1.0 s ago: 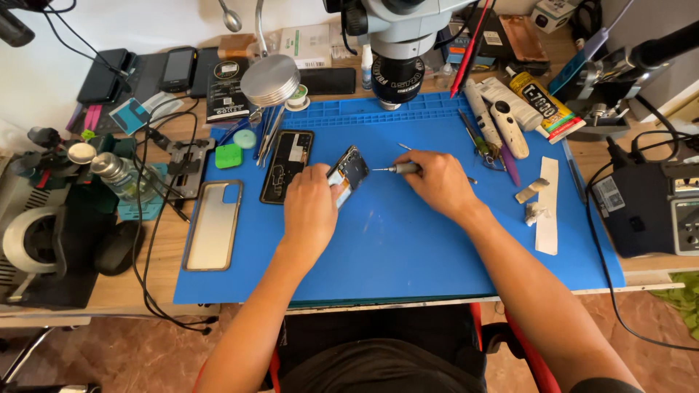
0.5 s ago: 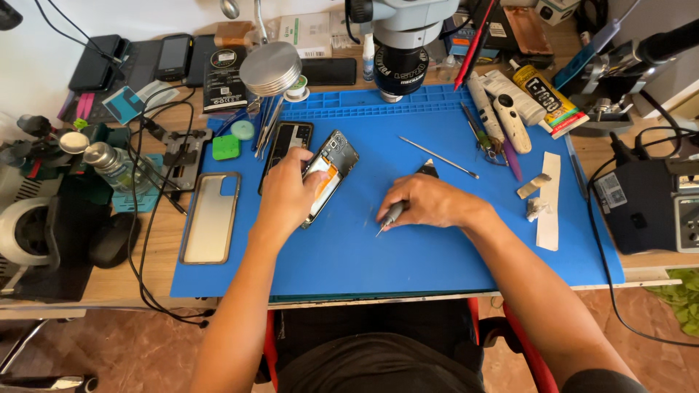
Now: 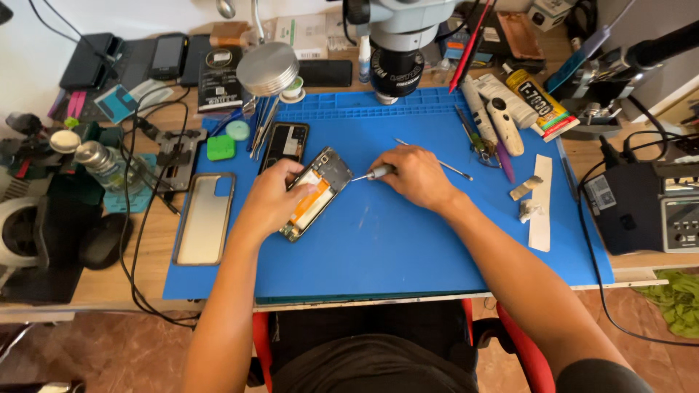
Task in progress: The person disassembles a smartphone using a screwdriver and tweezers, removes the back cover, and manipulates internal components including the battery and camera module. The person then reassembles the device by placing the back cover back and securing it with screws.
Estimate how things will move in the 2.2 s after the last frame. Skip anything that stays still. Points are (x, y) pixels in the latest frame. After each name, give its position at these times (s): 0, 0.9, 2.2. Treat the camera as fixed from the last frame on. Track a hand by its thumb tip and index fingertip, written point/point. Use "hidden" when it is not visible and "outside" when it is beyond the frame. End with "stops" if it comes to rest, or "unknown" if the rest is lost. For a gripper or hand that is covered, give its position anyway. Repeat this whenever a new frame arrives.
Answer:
opened smartphone with exposed battery: (316, 194) (338, 221) (347, 207)
gray precision screwdriver: (380, 171) (385, 157) (422, 172)
left hand: (313, 189)/(303, 172) (340, 219)/(339, 199) (353, 236)/(348, 180)
right hand: (378, 180)/(376, 170) (387, 162)/(384, 156) (408, 179)/(410, 176)

